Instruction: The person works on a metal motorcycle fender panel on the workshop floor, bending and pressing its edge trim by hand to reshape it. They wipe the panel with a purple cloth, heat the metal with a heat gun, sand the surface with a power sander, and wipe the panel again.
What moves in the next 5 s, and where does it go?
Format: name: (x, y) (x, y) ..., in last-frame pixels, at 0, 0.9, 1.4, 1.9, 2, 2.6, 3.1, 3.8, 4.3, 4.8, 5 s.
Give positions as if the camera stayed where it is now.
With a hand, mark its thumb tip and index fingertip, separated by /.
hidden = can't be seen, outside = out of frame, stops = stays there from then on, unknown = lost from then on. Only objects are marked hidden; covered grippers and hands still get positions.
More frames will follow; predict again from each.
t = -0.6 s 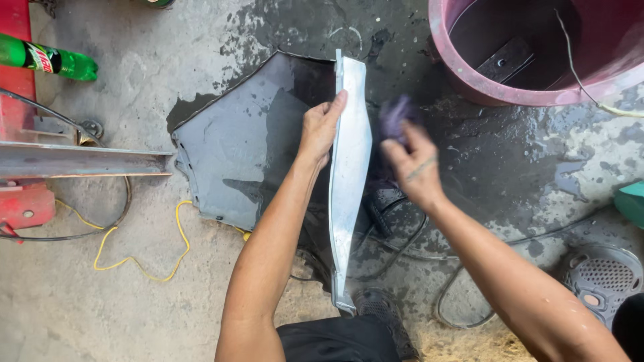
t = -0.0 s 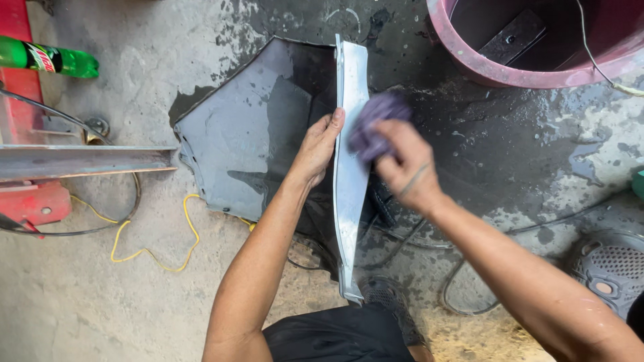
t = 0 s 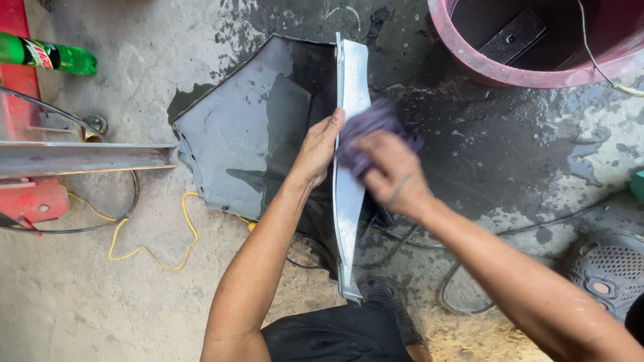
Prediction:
gray metal fender panel: (347, 176) (345, 151) (347, 147) (345, 150) (346, 151) (349, 147) (354, 144) (352, 151) stops
purple cloth: (370, 134) (234, 108) (324, 110) (324, 109) (325, 111) (323, 96) (326, 75) (330, 55) (330, 86) (319, 47) (321, 62)
left hand: (336, 110)/(354, 115) (226, 105)/(227, 93) (337, 108)/(350, 114) (337, 108)/(349, 116) (337, 110)/(351, 119) (340, 89)/(353, 95) (344, 64)/(353, 73) (351, 54)/(358, 63) (347, 88)/(355, 89) (330, 51)/(341, 47) (340, 79)/(331, 59)
right hand: (371, 169)/(361, 136) (367, 131)/(372, 87) (357, 152)/(358, 99) (356, 148)/(354, 102) (354, 131)/(351, 95) (351, 156)/(375, 100) (352, 155)/(374, 96) (358, 155)/(377, 99) (360, 149)/(375, 94) stops

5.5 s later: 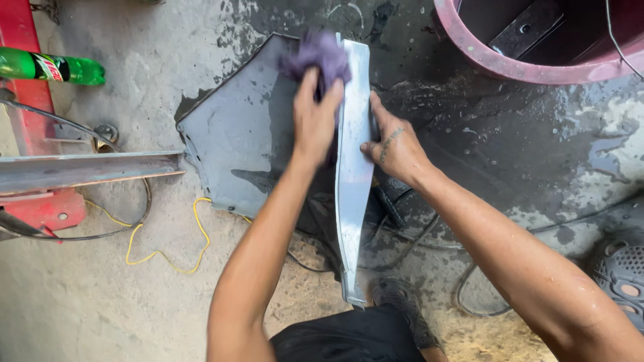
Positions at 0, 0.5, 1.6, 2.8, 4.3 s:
gray metal fender panel: (352, 151) (354, 175) (346, 161) (345, 166) (360, 175)
purple cloth: (318, 58) (340, 139) (347, 51) (356, 66) (352, 85)
left hand: (338, 86)/(332, 65) (330, 164)/(334, 140) (334, 186)/(339, 141) (337, 176)/(339, 128) (344, 65)/(362, 62)
right hand: (364, 147)/(374, 89) (368, 144)/(376, 88) (354, 98)/(350, 50) (354, 115)/(351, 71) (353, 155)/(378, 106)

